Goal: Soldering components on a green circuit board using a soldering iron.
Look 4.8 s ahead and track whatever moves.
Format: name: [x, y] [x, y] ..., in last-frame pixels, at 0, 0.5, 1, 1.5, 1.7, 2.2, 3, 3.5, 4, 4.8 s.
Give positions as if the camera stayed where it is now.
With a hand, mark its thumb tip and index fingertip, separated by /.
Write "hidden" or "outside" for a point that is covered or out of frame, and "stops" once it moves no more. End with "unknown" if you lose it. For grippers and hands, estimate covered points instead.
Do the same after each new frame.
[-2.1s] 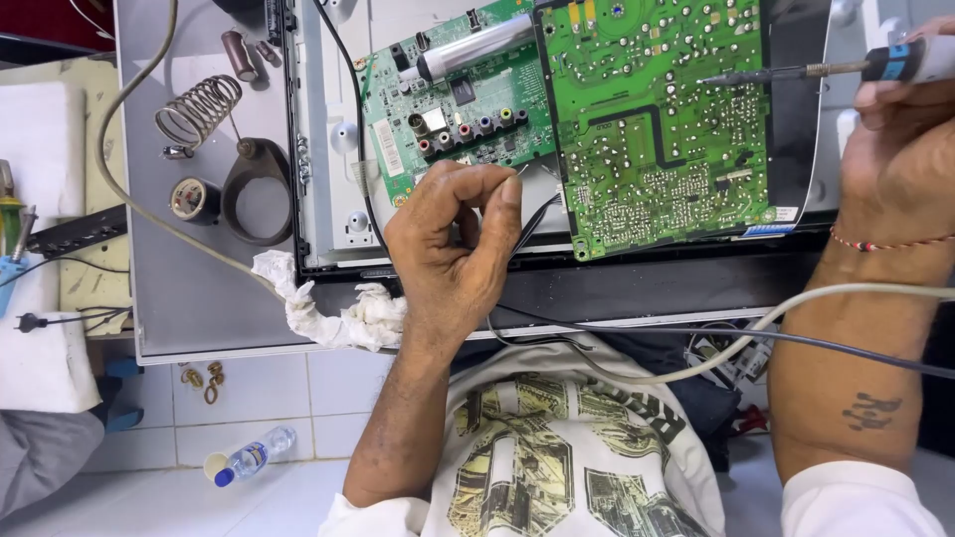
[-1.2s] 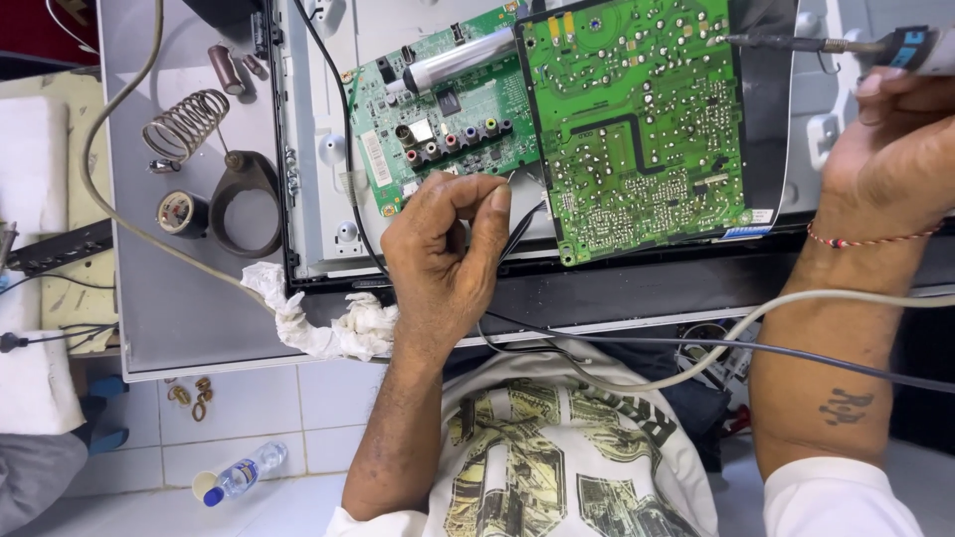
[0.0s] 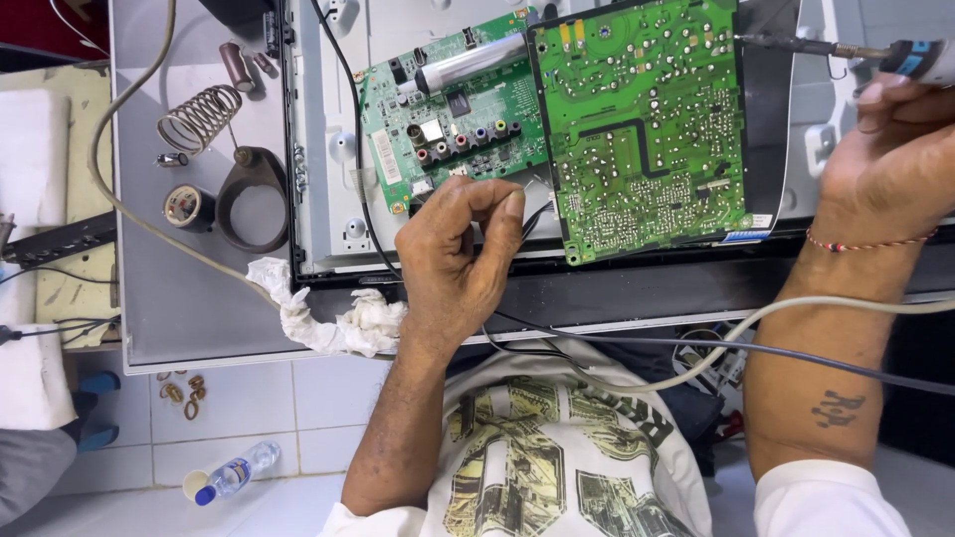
soldering iron: [877, 54] [876, 66] [868, 138] [861, 214] [852, 219] [832, 220] stops
short piece of solder wire: [531, 180] [530, 186] [548, 186] [566, 186] [662, 191] [721, 168] stops
left hand: [517, 205]/[523, 211] [512, 204]/[518, 210] [519, 201]/[522, 205] [553, 201]/[555, 194] [647, 200]/[638, 193] [711, 159]/[690, 174] [692, 144]/[691, 174] stops

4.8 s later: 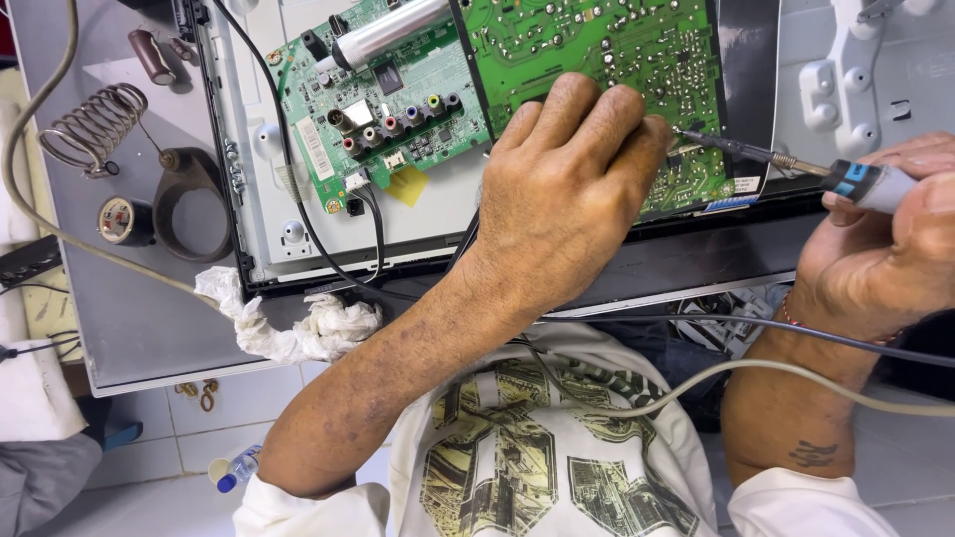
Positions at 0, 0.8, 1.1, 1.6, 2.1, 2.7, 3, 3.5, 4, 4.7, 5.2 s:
left hand: [636, 105]/[636, 143] [644, 115]/[632, 161] [641, 111]/[631, 160] [640, 114]/[633, 160] [633, 112]/[634, 159] [635, 112]/[631, 162] [631, 112]/[622, 155] [604, 150]/[585, 170] [622, 149]/[595, 166] [650, 101]/[649, 128] [647, 95]/[642, 137]

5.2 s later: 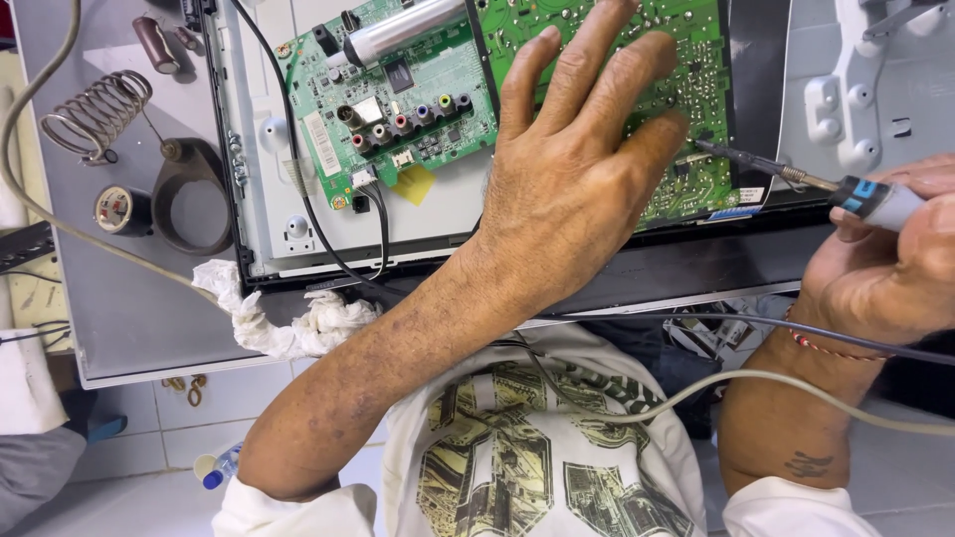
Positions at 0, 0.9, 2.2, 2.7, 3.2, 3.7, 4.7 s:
left hand: [664, 105]/[657, 146] [657, 102]/[657, 136] [679, 102]/[664, 130] [671, 102]/[663, 131] [675, 99]/[664, 133] [670, 102]/[665, 135] [564, 155]/[554, 156]
right hand: [931, 204]/[903, 195] [920, 207]/[898, 199] [922, 203]/[893, 209] [929, 200]/[906, 198] [904, 215]/[885, 236] [921, 205]/[895, 213] [935, 199]/[902, 193]

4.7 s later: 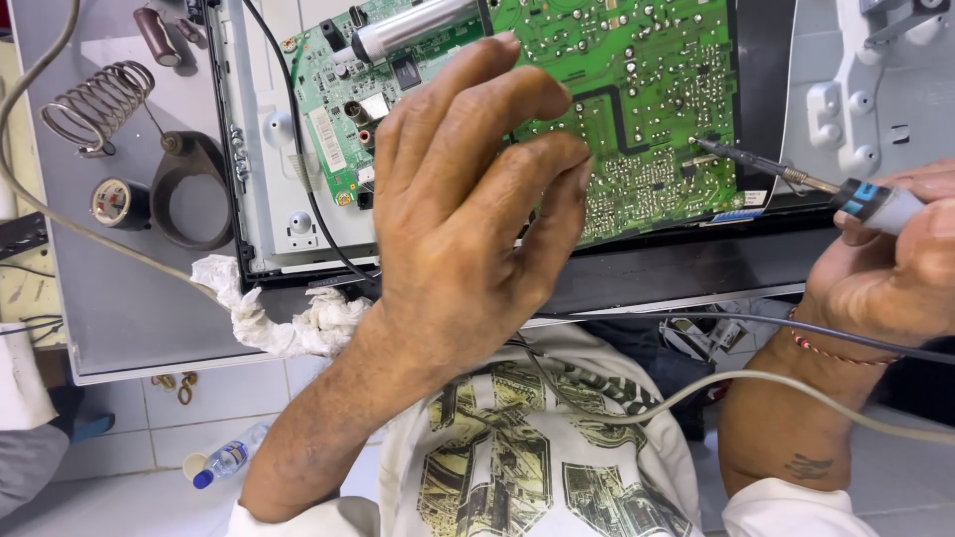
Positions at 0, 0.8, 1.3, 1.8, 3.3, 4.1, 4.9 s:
soldering iron: [839, 191] [862, 188] stops
short piece of solder wire: [591, 158] [435, 214] [411, 216] stops
left hand: [582, 154]/[572, 155] [423, 220]/[419, 221] [396, 220]/[394, 223] [399, 221]/[397, 225] [400, 223]/[401, 228] stops
right hand: [936, 204]/[903, 199] [943, 217]/[899, 217] [938, 214]/[894, 224] [937, 210]/[898, 219] [942, 210]/[895, 219] [935, 211]/[899, 219] [934, 210]/[892, 223]

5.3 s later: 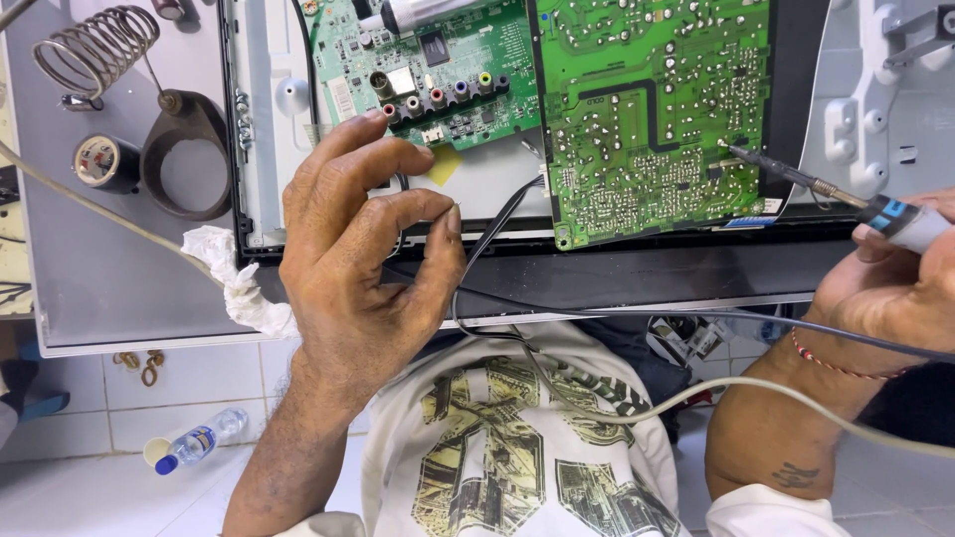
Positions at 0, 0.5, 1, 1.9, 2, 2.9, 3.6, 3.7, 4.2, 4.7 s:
soldering iron: [867, 206] [870, 204] [871, 224] [888, 219] [874, 211] [842, 191] stops
right hand: [944, 229]/[912, 227] [944, 230]/[908, 231] [951, 251]/[904, 259] outside/[902, 247] outside/[897, 234] [935, 216]/[901, 212] [930, 216]/[904, 206] [928, 216]/[901, 205] [933, 217]/[903, 212] [929, 216]/[895, 216]

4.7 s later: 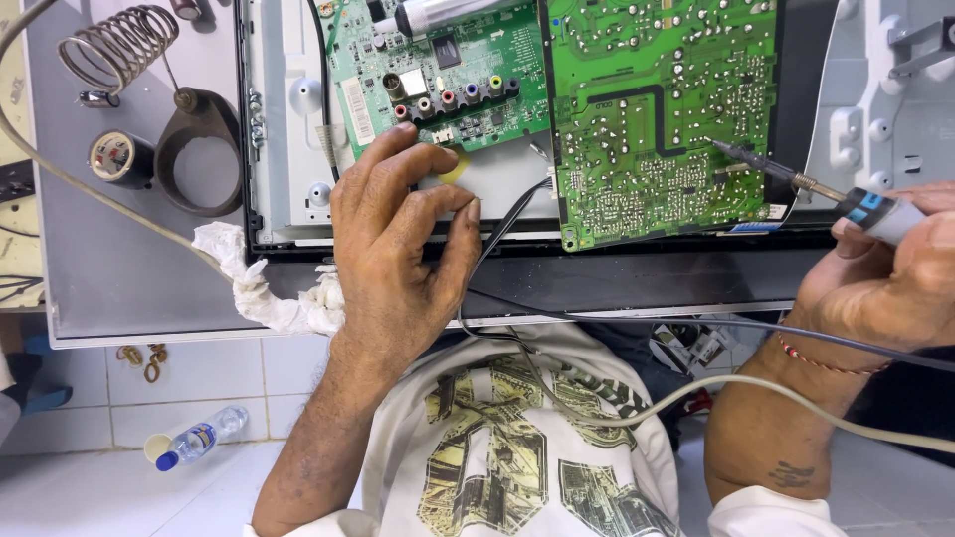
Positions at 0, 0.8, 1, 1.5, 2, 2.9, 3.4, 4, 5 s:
right hand: [931, 223]/[899, 223] [940, 222]/[897, 237] [929, 230]/[899, 237] [922, 224]/[888, 254] [915, 227]/[893, 243] [922, 228]/[889, 255] [919, 221]/[886, 242] [924, 220]/[888, 248] [921, 227]/[890, 251]

